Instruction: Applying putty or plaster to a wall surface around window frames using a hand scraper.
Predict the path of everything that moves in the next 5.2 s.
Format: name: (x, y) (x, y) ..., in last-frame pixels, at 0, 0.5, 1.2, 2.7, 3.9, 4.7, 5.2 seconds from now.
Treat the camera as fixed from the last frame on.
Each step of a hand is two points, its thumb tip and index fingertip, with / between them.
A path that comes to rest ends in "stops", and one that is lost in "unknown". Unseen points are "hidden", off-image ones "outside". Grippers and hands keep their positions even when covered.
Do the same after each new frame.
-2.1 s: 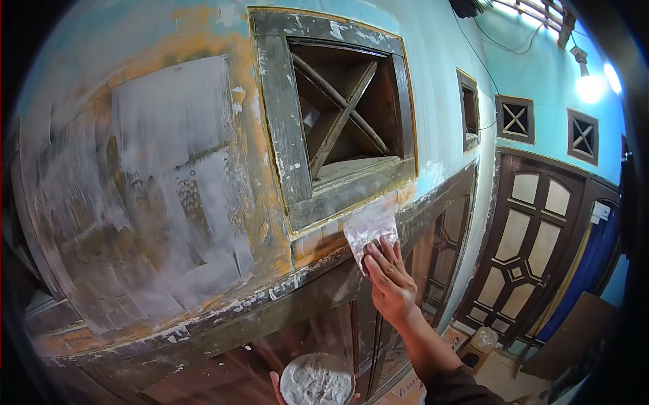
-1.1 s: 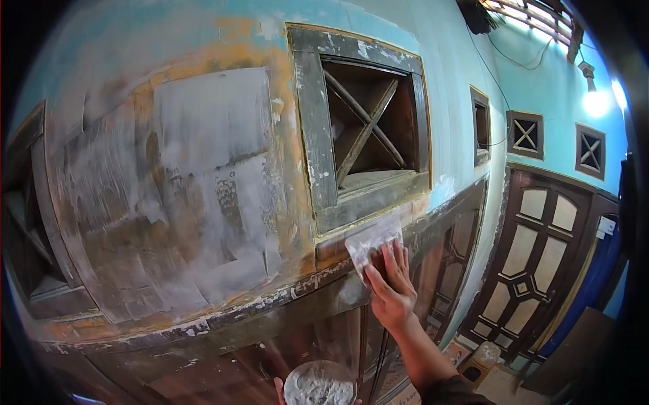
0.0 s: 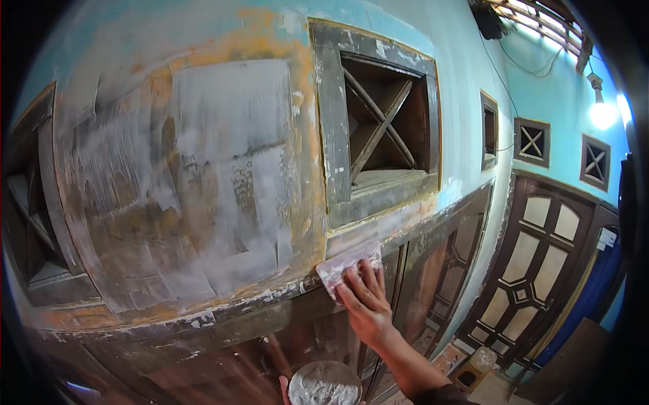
pink flat putty scraper: (350, 271) (367, 255) (390, 240) (398, 230) (443, 209) (418, 229) (451, 206)
round tub of white putty: (324, 387) (328, 388) (333, 388) (330, 395) (337, 385) (346, 387) (355, 388)
left hand: (282, 378)/(322, 367) (284, 377)/(321, 366) (290, 375)/(330, 364) (283, 382)/(318, 372) (295, 373)/(339, 364) (307, 372)/(340, 364) (317, 372)/(351, 367)
right hand: (350, 299)/(338, 283) (366, 282)/(359, 267) (390, 267)/(383, 246) (388, 264)/(383, 238) (441, 226)/(444, 200) (413, 257)/(409, 233) (451, 228)/(453, 199)

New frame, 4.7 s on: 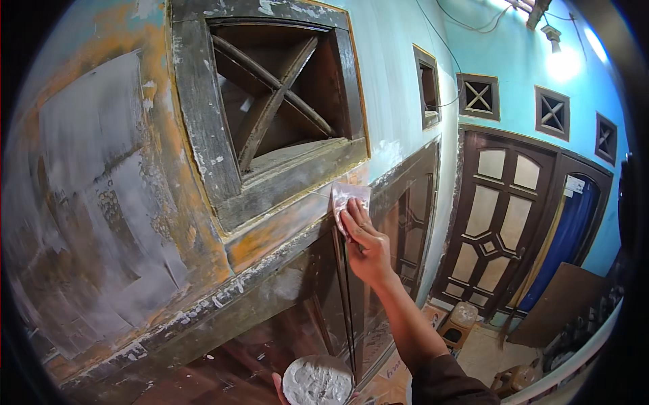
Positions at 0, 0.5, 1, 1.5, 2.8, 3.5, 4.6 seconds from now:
pink flat putty scraper: (351, 207) (388, 174) (379, 193) (332, 233) (359, 307) (341, 378) (358, 331)
right hand: (352, 238)/(340, 213) (392, 198)/(388, 166) (385, 231)/(382, 193) (353, 268)/(340, 233) (380, 314)/(371, 290) (384, 393)/(350, 394) (377, 331)/(363, 312)

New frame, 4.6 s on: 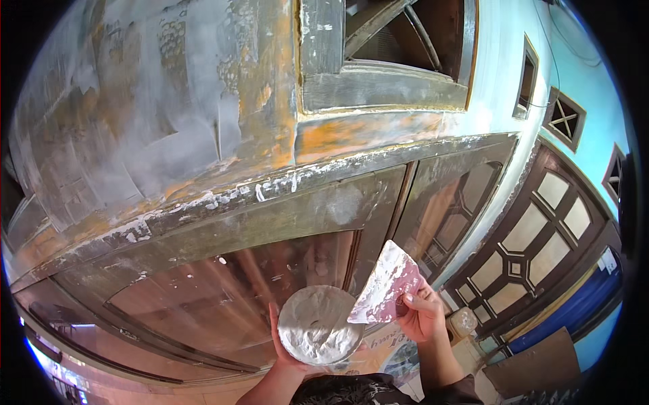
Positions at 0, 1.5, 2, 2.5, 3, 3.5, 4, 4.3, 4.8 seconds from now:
pink flat putty scraper: (388, 288) (403, 169) (413, 177) (435, 165) (438, 148) (400, 141) (392, 140) (395, 169) (382, 245)
round tub of white putty: (320, 325) (312, 326) (309, 329) (311, 328) (313, 327) (312, 328) (308, 329) (308, 330) (303, 329)
left hand: (271, 305)/(320, 293) (264, 306)/(312, 296) (258, 314)/(304, 302) (258, 312)/(306, 299) (264, 312)/(310, 299) (263, 312)/(309, 299) (258, 316)/(306, 300) (255, 315)/(308, 300) (251, 313)/(293, 297)
right hand: (408, 295)/(402, 269) (397, 197)/(390, 178) (405, 201)/(403, 183) (427, 187)/(422, 168) (432, 180)/(429, 156) (401, 179)/(397, 157) (390, 181)/(385, 153) (394, 205)/(391, 182) (413, 262)/(406, 241)

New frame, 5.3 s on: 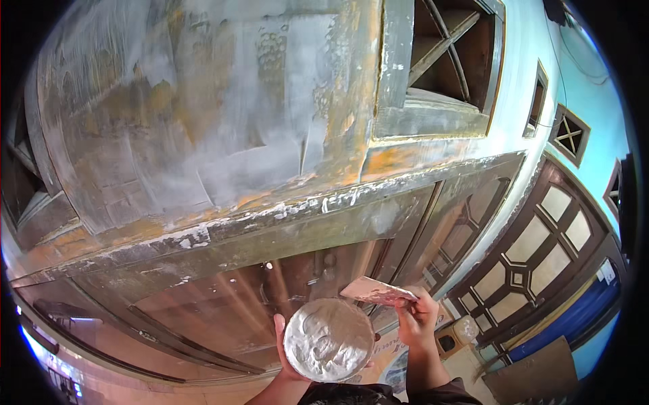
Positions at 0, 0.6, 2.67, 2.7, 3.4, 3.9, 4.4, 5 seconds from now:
pink flat putty scraper: (378, 293) (342, 319) (308, 363) (307, 362) (300, 372) (319, 361) (359, 302) (422, 210)
round tub of white putty: (328, 340) (316, 351) (286, 359) (286, 359) (287, 361) (296, 359) (294, 366) (297, 349)
left hand: (275, 316)/(326, 305) (267, 325)/(312, 317) (242, 338)/(283, 331) (242, 339)/(282, 331) (240, 343)/(281, 332) (248, 341)/(287, 330) (250, 345)/(288, 340) (248, 337)/(293, 323)
right hand: (394, 302)/(396, 292) (364, 327)/(357, 321) (336, 385)/(318, 377) (336, 385)/(317, 377) (332, 391)/(307, 383) (356, 373)/(337, 362) (390, 302)/(372, 288) (411, 244)/(420, 216)

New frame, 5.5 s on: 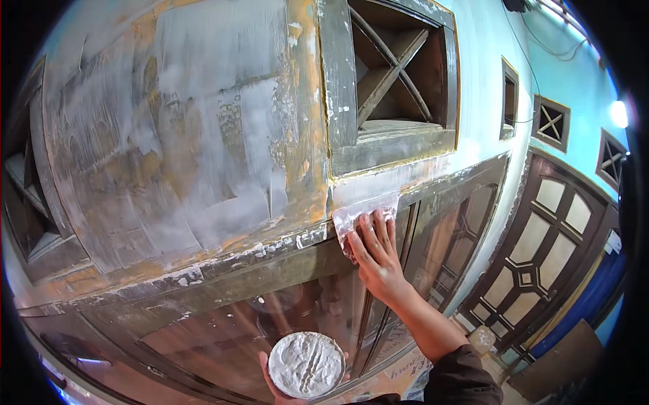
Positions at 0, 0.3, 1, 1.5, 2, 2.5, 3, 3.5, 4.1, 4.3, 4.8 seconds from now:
pink flat putty scraper: (363, 223) (357, 204) (362, 228) (364, 224) (356, 234) (355, 228) (442, 221) (374, 308) (363, 324) stops
round tub of white putty: (306, 364) (310, 364) (306, 369) (308, 369) (310, 369) (312, 369) (311, 368) (325, 368) stops
right hand: (361, 251)/(352, 229) (358, 240)/(350, 216) (357, 261)/(351, 239) (359, 256)/(355, 233) (351, 266)/(346, 244) (351, 258)/(343, 236) (431, 254)/(440, 222) (387, 320)/(383, 306) (376, 330)/(368, 323) (373, 333)/(367, 327) (376, 331)/(371, 324)

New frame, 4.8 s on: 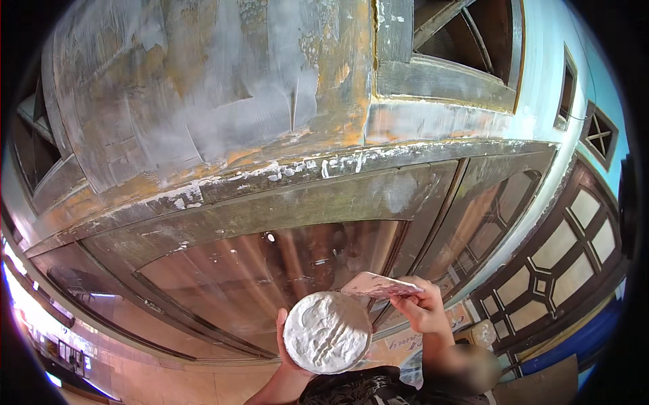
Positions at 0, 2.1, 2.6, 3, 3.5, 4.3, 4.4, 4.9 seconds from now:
pink flat putty scraper: (379, 287) (474, 160) (479, 152) (473, 163) (472, 159) (468, 130) (457, 140) (451, 137)
round tub of white putty: (328, 332) hidden (336, 321) (336, 319) (337, 318) (332, 322) stops
right hand: (391, 299)/(389, 289) (461, 190)/(484, 149) (470, 183)/(486, 143) (467, 189)/(480, 156) (460, 181)/(475, 152) (456, 172)/(461, 135) (446, 176)/(448, 143) (446, 172)/(442, 143)

